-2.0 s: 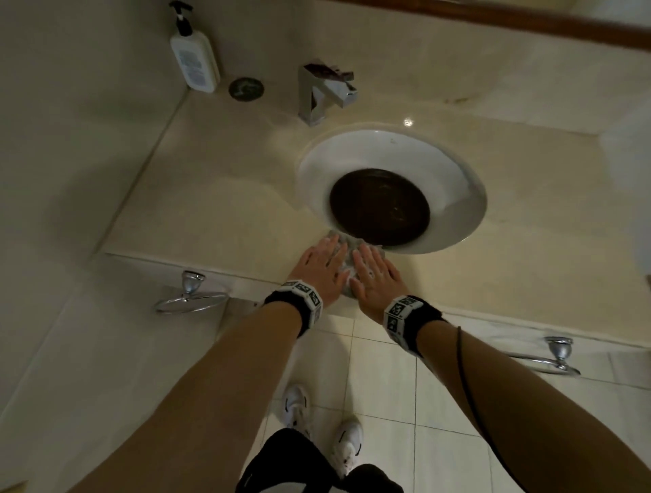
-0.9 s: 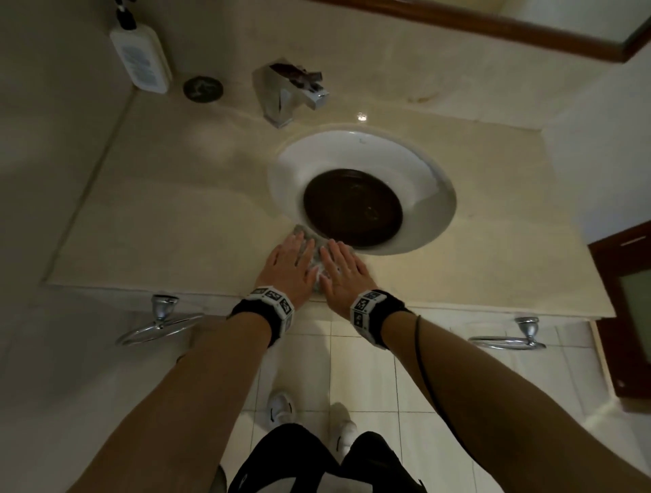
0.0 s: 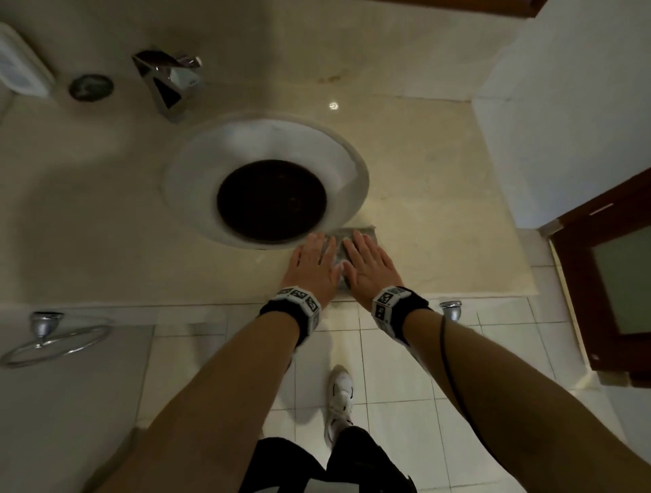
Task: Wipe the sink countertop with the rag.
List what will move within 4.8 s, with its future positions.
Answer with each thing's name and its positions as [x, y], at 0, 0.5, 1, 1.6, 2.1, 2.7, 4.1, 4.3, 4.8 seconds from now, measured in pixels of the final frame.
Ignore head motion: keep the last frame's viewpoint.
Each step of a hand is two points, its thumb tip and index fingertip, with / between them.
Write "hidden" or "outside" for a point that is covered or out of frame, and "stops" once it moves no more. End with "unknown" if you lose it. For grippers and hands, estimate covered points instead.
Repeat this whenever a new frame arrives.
grey rag: [346, 254] [355, 232] [251, 261] [291, 263] [377, 224] [394, 198] [475, 248] [475, 237] [445, 250]
left hand: [339, 264]/[331, 237] [350, 243]/[340, 219] [246, 265]/[238, 237] [282, 267]/[276, 238] [372, 236]/[367, 211] [392, 211]/[384, 186] [468, 260]/[469, 233] [465, 248]/[468, 223] [435, 262]/[435, 235]
right hand: [346, 261]/[348, 237] [358, 238]/[358, 215] [254, 262]/[256, 236] [293, 267]/[298, 240] [380, 234]/[379, 211] [399, 207]/[397, 187] [481, 260]/[477, 244] [481, 249]/[480, 232] [445, 265]/[449, 244]

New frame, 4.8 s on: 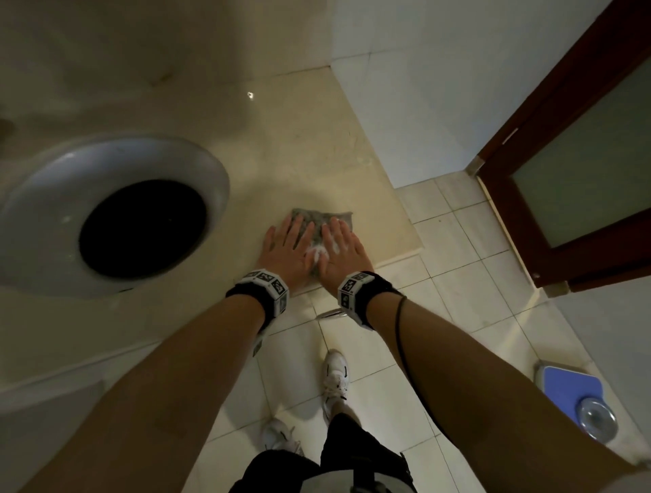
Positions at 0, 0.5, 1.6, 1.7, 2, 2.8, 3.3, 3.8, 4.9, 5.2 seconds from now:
grey rag: [320, 234] [305, 256] [380, 233] [371, 238] [362, 242] [358, 166] [352, 184] [294, 199] [250, 156] [273, 168]
left hand: [312, 250]/[309, 221] [299, 271]/[297, 240] [377, 247]/[371, 220] [367, 256]/[363, 226] [356, 259]/[354, 229] [358, 178]/[350, 156] [348, 196]/[341, 172] [289, 213]/[282, 188] [253, 169]/[240, 147] [275, 183]/[263, 158]
right hand: [320, 251]/[326, 225] [307, 272]/[317, 244] [377, 250]/[380, 235] [366, 259]/[368, 247] [361, 259]/[366, 243] [364, 179]/[366, 155] [355, 197]/[358, 173] [298, 211]/[300, 185] [260, 167]/[253, 147] [278, 180]/[275, 163]

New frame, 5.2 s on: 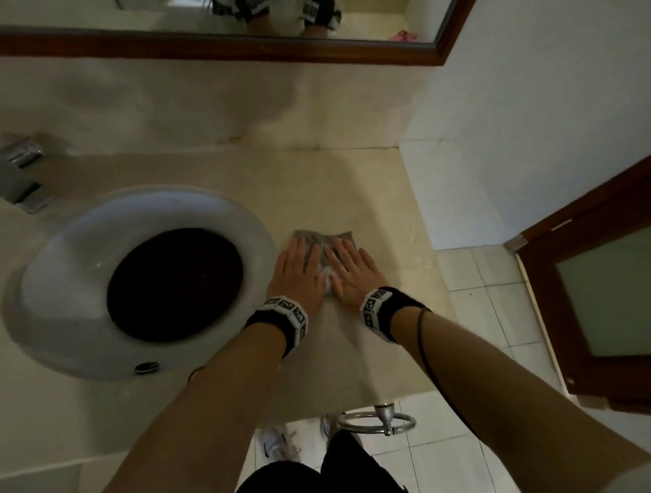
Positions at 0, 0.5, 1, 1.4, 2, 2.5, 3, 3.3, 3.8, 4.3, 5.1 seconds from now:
grey rag: [324, 255] [363, 234] [377, 196] [385, 224] [397, 242] [393, 186] [386, 163] [362, 187] [333, 229] [344, 178] [292, 173]
left hand: [324, 272]/[316, 241] [366, 248]/[357, 222] [376, 209]/[371, 186] [380, 236]/[374, 212] [386, 244]/[387, 222] [390, 190]/[386, 171] [384, 172]/[376, 155] [359, 199]/[351, 178] [328, 242]/[322, 216] [340, 188]/[334, 166] [288, 185]/[280, 163]
right hand: [329, 272]/[327, 247] [370, 250]/[365, 226] [383, 211]/[380, 191] [394, 236]/[387, 218] [401, 253]/[403, 233] [396, 196]/[399, 178] [389, 172]/[390, 155] [368, 198]/[368, 194] [336, 238]/[336, 218] [348, 189]/[348, 168] [299, 185]/[297, 165]

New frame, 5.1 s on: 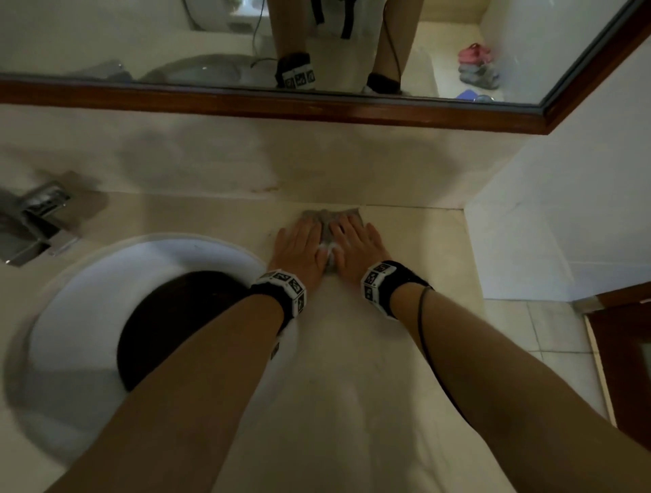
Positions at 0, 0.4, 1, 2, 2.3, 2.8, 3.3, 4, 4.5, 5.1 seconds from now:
grey rag: [329, 234] [308, 287] [314, 253] [206, 219] [203, 218] [265, 222] [335, 229] [265, 227] [179, 225] [138, 230]
left hand: [322, 249]/[316, 221] [299, 301]/[297, 269] [310, 265]/[305, 236] [204, 231]/[196, 206] [194, 229]/[197, 206] [259, 232]/[254, 206] [331, 239]/[325, 211] [254, 237]/[250, 209] [140, 273]/[135, 233] [55, 274]/[68, 256]
right hand: [334, 250]/[335, 223] [310, 304]/[318, 275] [319, 269]/[322, 242] [215, 231]/[216, 206] [212, 231]/[212, 206] [271, 235]/[274, 210] [341, 242]/[344, 219] [263, 234]/[274, 213] [167, 232]/[173, 208] [127, 232]/[130, 211]

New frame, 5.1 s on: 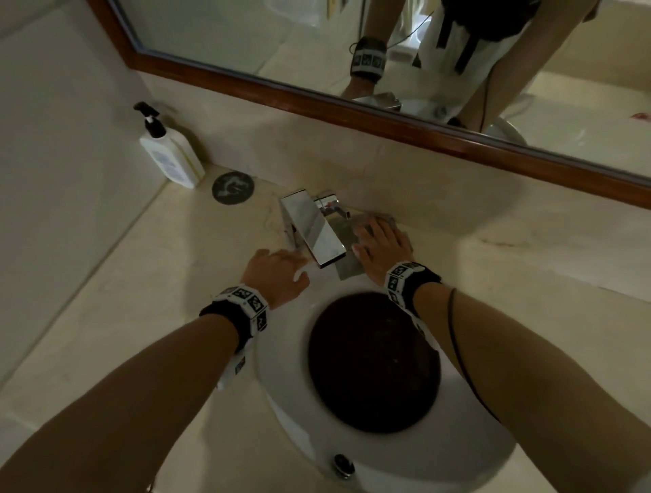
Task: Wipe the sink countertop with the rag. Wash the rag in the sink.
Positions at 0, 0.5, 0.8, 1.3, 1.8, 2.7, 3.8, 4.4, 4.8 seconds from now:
grey rag: [361, 245] [293, 278] [262, 282] [269, 274] [262, 239] [285, 218] [294, 212] [267, 225] [261, 265]
left hand: [307, 270]/[308, 254] [260, 272]/[258, 249] [211, 275]/[216, 249] [281, 292]/[270, 265] [269, 251]/[265, 227] [278, 230]/[295, 210] [286, 223]/[303, 212] [271, 250]/[289, 219] [259, 293]/[267, 256]
right hand: [356, 245]/[356, 226] [289, 285]/[292, 265] [254, 285]/[255, 264] [304, 313]/[312, 277] [310, 295]/[327, 265] [319, 279]/[336, 255] [330, 290]/[345, 270] [319, 297]/[339, 279] [279, 294]/[303, 275]

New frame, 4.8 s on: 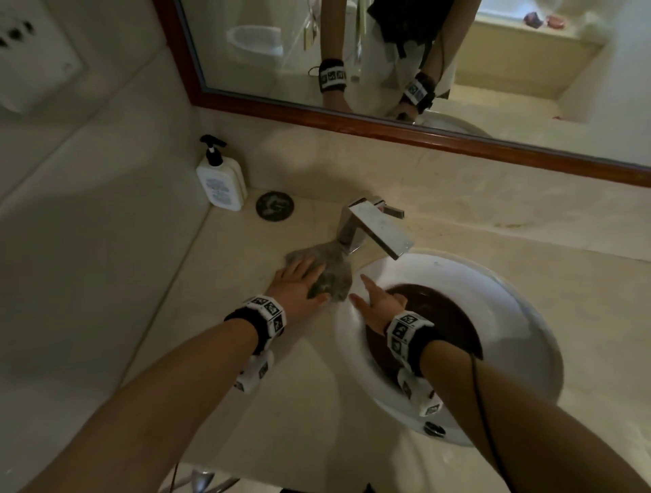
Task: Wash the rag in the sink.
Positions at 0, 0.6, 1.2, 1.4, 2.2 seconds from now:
grey rag: [323, 270] [322, 282] [354, 291] [376, 304] [428, 329]
left hand: [328, 294]/[325, 262] [313, 290]/[313, 275] [355, 287]/[354, 278] [379, 297]/[378, 288] [420, 323]/[410, 292]
right hand: [350, 292]/[361, 274] [323, 295]/[329, 273] [356, 299]/[359, 292] [384, 308]/[383, 304] [434, 340]/[443, 315]

